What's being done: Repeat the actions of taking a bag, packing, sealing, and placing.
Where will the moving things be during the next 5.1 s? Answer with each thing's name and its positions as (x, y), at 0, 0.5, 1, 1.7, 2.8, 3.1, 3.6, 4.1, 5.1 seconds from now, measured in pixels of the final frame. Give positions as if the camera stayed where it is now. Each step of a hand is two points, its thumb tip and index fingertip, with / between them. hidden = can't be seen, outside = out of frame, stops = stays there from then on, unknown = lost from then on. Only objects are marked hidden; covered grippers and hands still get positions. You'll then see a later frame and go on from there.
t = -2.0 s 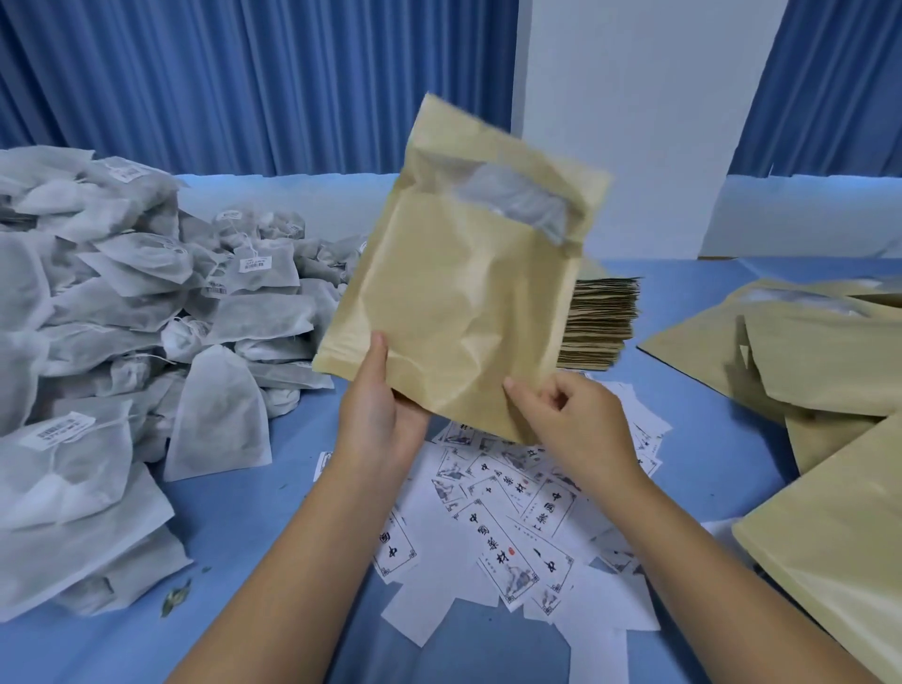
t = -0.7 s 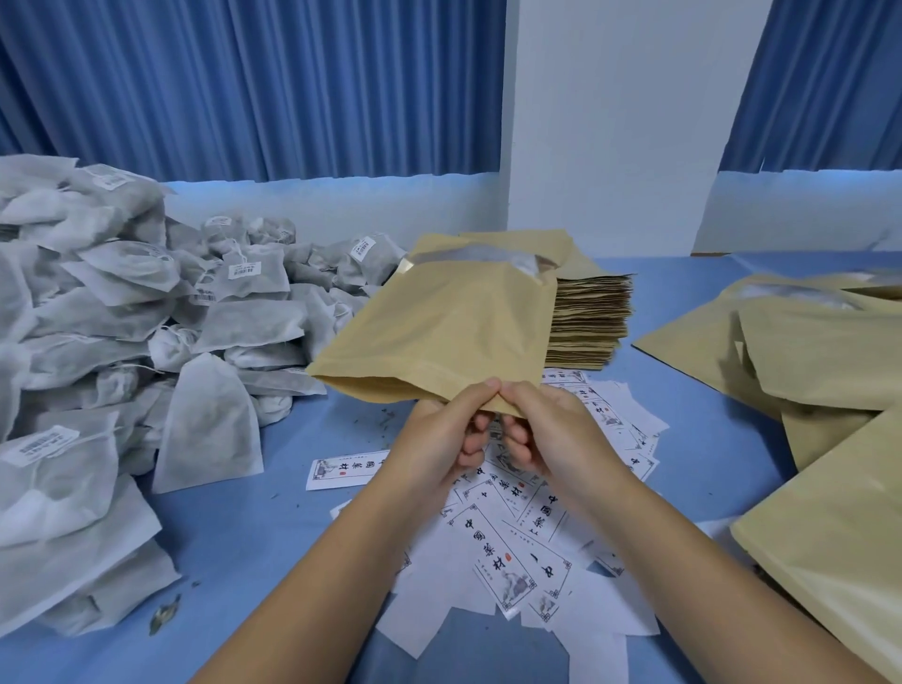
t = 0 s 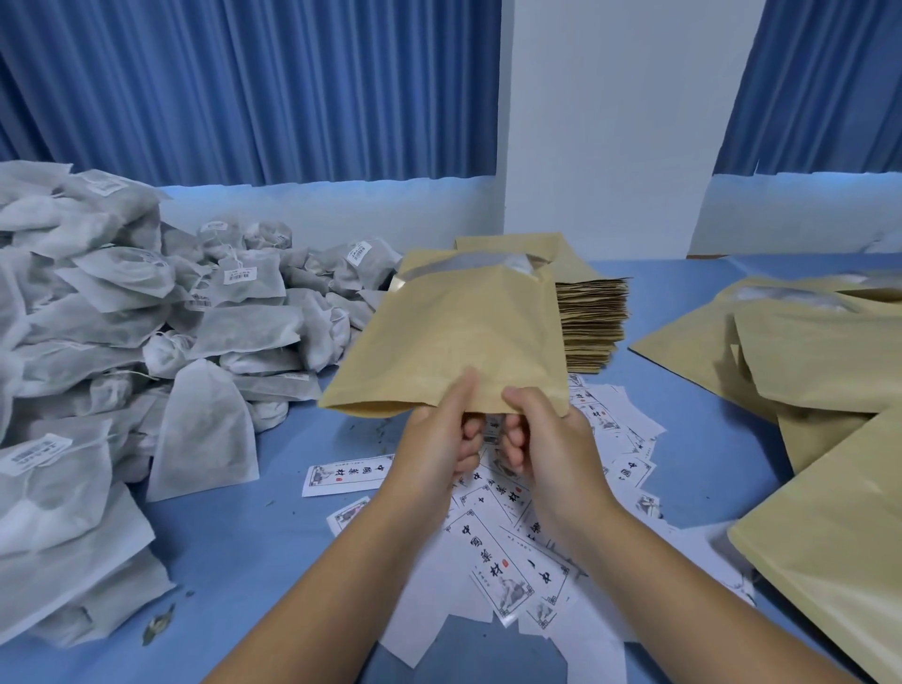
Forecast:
kraft paper pouch: (458, 336) (495, 334) (531, 341) (530, 324) hidden hidden hidden hidden hidden
kraft paper pouch: hidden hidden hidden hidden (515, 255) (539, 263) (620, 390) (627, 429) (620, 462)
left hand: (473, 374)/(467, 415) (459, 368)/(448, 403) (468, 384)/(453, 417) (452, 381)/(460, 414) (436, 385)/(451, 380) (443, 387)/(463, 384) (532, 418)/(523, 385) (516, 446)/(524, 414) (479, 424)/(467, 407)
right hand: (504, 393)/(515, 425) (521, 380)/(523, 408) (503, 383)/(507, 415) (531, 362)/(533, 394) (541, 307)/(540, 269) (563, 297)/(552, 300) (475, 395)/(494, 406) (477, 401)/(515, 423) (506, 409)/(535, 434)

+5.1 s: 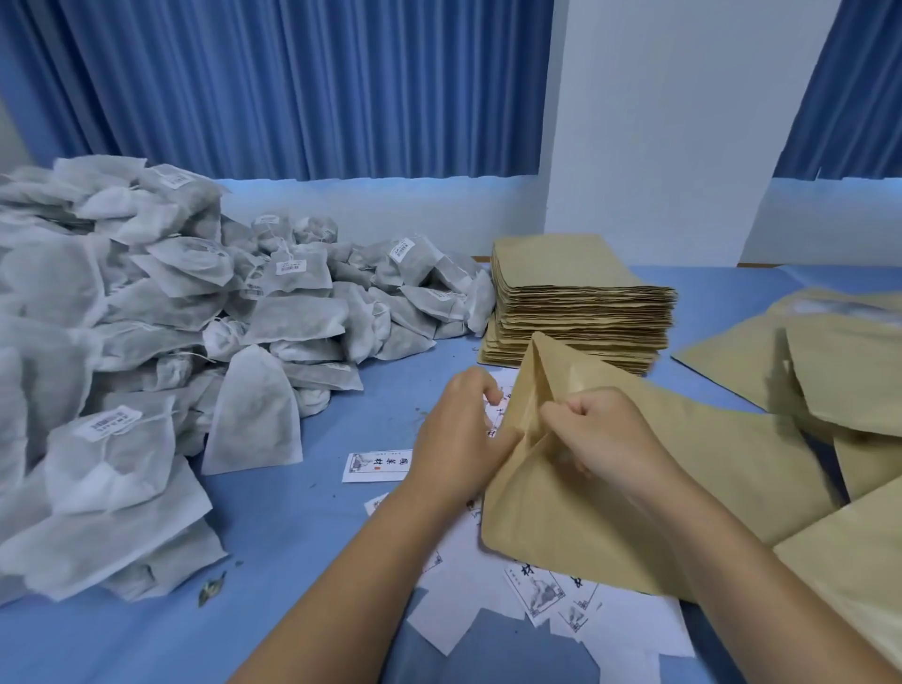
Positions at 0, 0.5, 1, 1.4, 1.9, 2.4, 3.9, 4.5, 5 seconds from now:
kraft paper pouch: (662, 472) (617, 469) (607, 472) (608, 474) (609, 465) (629, 440) (618, 463) (625, 460) (604, 447)
white herb sachet: (296, 317) (296, 317) (296, 317) (406, 325) (453, 410) (487, 429) hidden hidden hidden
white herb sachet: (323, 377) (323, 377) (323, 377) (323, 377) (323, 377) (323, 377) (334, 376) (429, 358) hidden
left hand: (516, 424)/(506, 407) (436, 411)/(458, 413) (343, 374)/(333, 334) (424, 318)/(391, 305) (463, 407)/(449, 402) (488, 442)/(510, 437) (325, 384)/(321, 368) (407, 327)/(402, 365) (486, 415)/(488, 427)
right hand: (545, 411)/(576, 437) (483, 393)/(516, 405) (474, 411)/(496, 429) (472, 402)/(493, 433) (489, 400)/(513, 419) (498, 381)/(532, 406) (470, 403)/(484, 429) (486, 384)/(502, 413) (465, 374)/(486, 413)

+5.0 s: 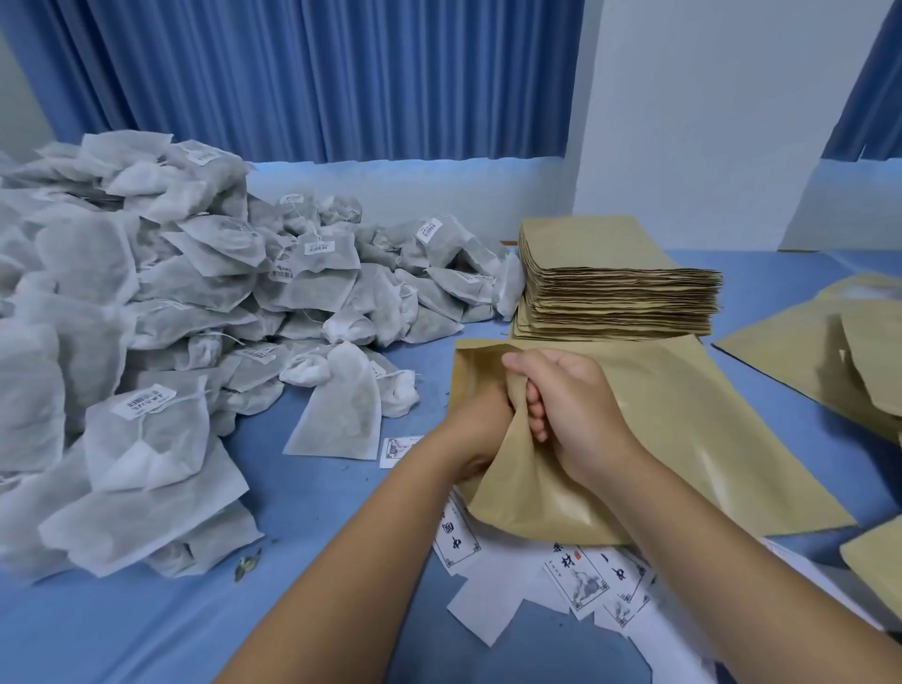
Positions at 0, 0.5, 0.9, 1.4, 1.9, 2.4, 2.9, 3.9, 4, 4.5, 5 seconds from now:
kraft paper pouch: (655, 437) (675, 446) (675, 443) (680, 437) (667, 439) (677, 443) (678, 440) (682, 437) (681, 438) (689, 441) (683, 452)
white herb sachet: (396, 391) (409, 378) (418, 378) (527, 392) (522, 394) (516, 396) hidden hidden hidden hidden hidden
white herb sachet: (338, 409) (338, 409) (338, 409) (338, 409) (338, 409) (334, 421) (520, 359) hidden hidden hidden hidden
white herb sachet: (348, 327) (348, 327) (348, 327) (348, 327) (348, 327) (348, 327) (348, 327) (357, 348) (362, 349) (505, 364) hidden
left hand: (522, 401)/(526, 413) (409, 371)/(406, 366) (409, 363)/(407, 378) (535, 403)/(543, 404) (538, 393)/(552, 390) (405, 393)/(392, 372) (527, 370)/(526, 373) (384, 386)/(395, 360) (378, 380)/(390, 353) (467, 330)/(473, 334) (515, 376)/(520, 382)
right hand: (503, 358)/(528, 399) (536, 362)/(547, 393) (531, 364)/(542, 398) (536, 360)/(557, 391) (532, 349)/(559, 383) (537, 358)/(560, 388) (539, 356)/(569, 386) (531, 360)/(544, 390) (531, 360)/(544, 391) (551, 352)/(572, 380) (520, 356)/(544, 395)

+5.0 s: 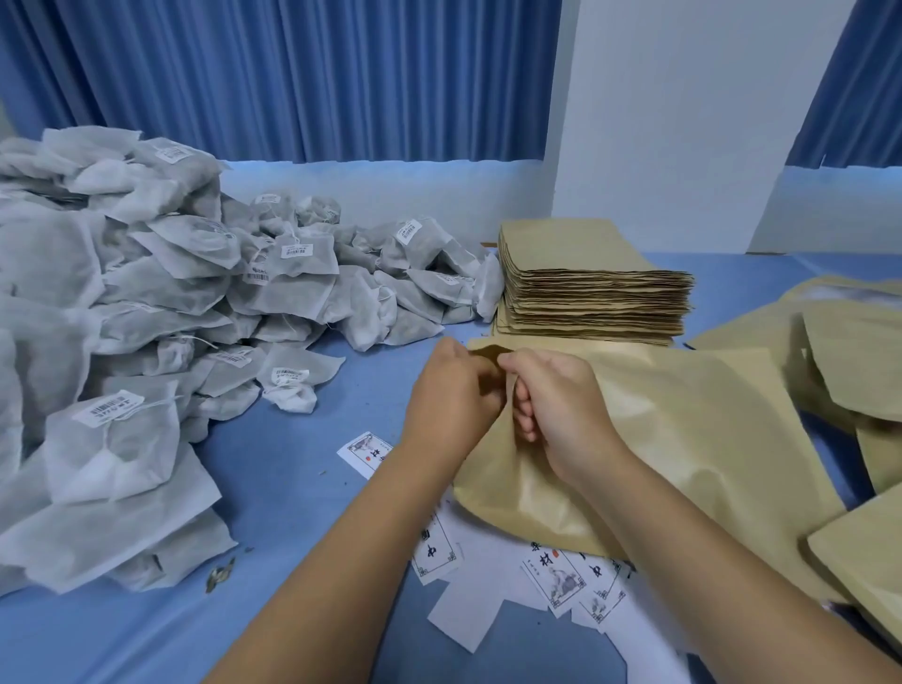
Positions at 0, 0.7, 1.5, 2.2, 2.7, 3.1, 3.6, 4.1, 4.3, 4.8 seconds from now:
kraft paper pouch: (655, 448) (661, 456) (656, 455) (653, 459) (648, 450) (651, 447) (656, 450) (611, 354) (546, 278) (439, 307)
printed paper label: (366, 454) (366, 454) (398, 456) hidden hidden hidden hidden hidden hidden hidden
left hand: (494, 377)/(499, 382) (431, 418)/(456, 409) (404, 449)/(404, 428) (475, 373)/(460, 392) unknown
right hand: (499, 357)/(521, 396) (530, 355)/(543, 388) (519, 361)/(535, 390) (490, 370)/(516, 408) (487, 373)/(513, 411) (503, 355)/(526, 396) (508, 374)/(530, 410) (520, 351)/(530, 409) (520, 348)/(545, 399) (497, 368)/(492, 390)

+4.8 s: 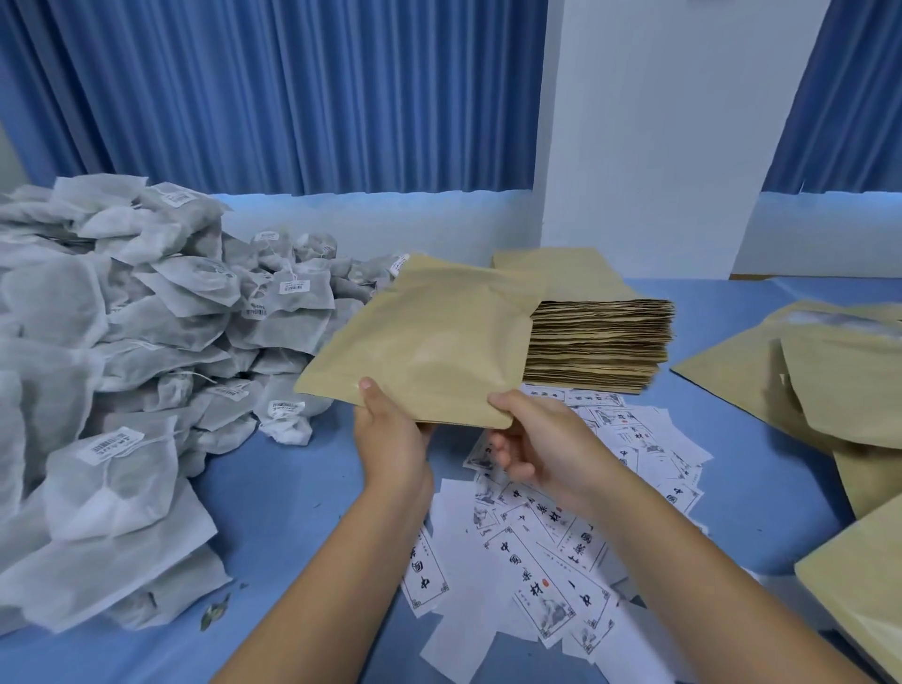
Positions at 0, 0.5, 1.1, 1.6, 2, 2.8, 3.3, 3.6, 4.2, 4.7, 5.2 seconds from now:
kraft paper pouch: (430, 341) (444, 344) (456, 353) (475, 353) (496, 351) (542, 335) (523, 347) (512, 352) hidden hidden hidden
left hand: (365, 379)/(385, 366) (492, 384)/(485, 425) (482, 383)/(485, 423) (477, 374)/(479, 420) (479, 371)/(480, 422) (484, 379)/(489, 412) (441, 368)/(455, 387) (450, 406)/(452, 407) (469, 401)/(476, 401) (440, 390)/(447, 388) (455, 399)/(466, 396)
right hand: (486, 399)/(482, 421) (500, 398)/(503, 412) (497, 391)/(504, 417) (506, 382)/(510, 405) (498, 383)/(512, 413) (510, 382)/(534, 411) (544, 381)/(545, 381) (560, 376)/(550, 371) (567, 370)/(570, 338) (605, 329)/(591, 304) (569, 316)/(553, 311)

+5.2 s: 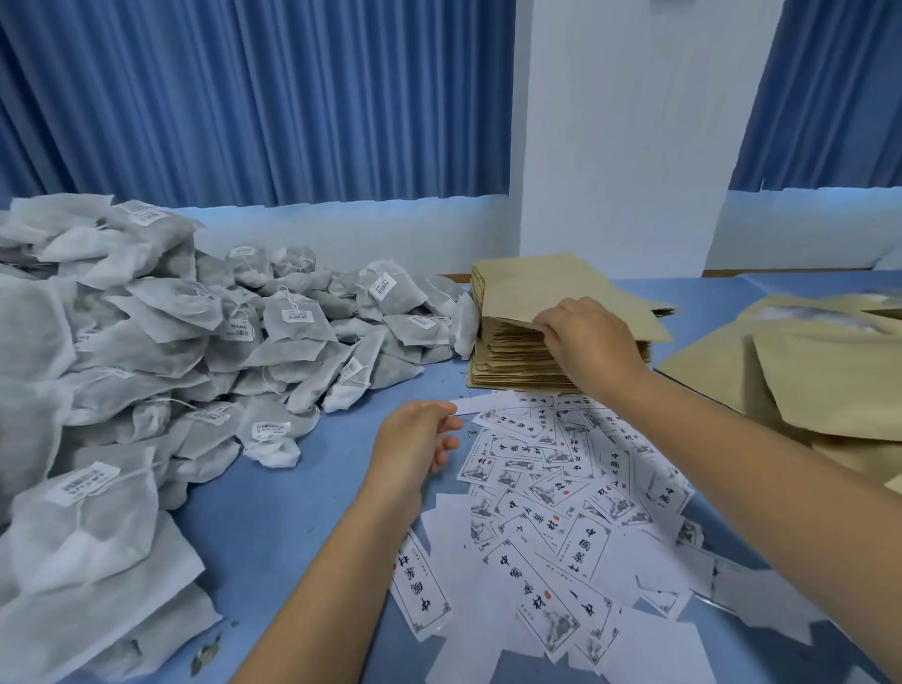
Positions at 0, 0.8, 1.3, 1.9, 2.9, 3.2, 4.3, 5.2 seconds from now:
kraft paper pouch: (561, 296) (695, 481) (699, 497) (688, 512) (624, 495) (559, 488) (482, 410) (664, 527)
bunch of white herb sachets: (359, 362) (359, 362) (359, 362) (359, 362) (359, 362) (359, 362) (366, 355) (395, 412)
left hand: (445, 411)/(456, 408) (538, 462)/(521, 414) (521, 462)/(527, 419) (494, 473)/(517, 449) (474, 456)/(483, 441) (378, 393)/(342, 345) (403, 366)/(391, 348) (413, 401)/(389, 385)
right hand: (553, 322)/(537, 318) (515, 418)/(504, 416) (503, 424)/(506, 437) (495, 449)/(519, 478) (492, 419)/(526, 425) (464, 436)/(491, 442) (453, 443)/(481, 432) (501, 452)/(529, 456)

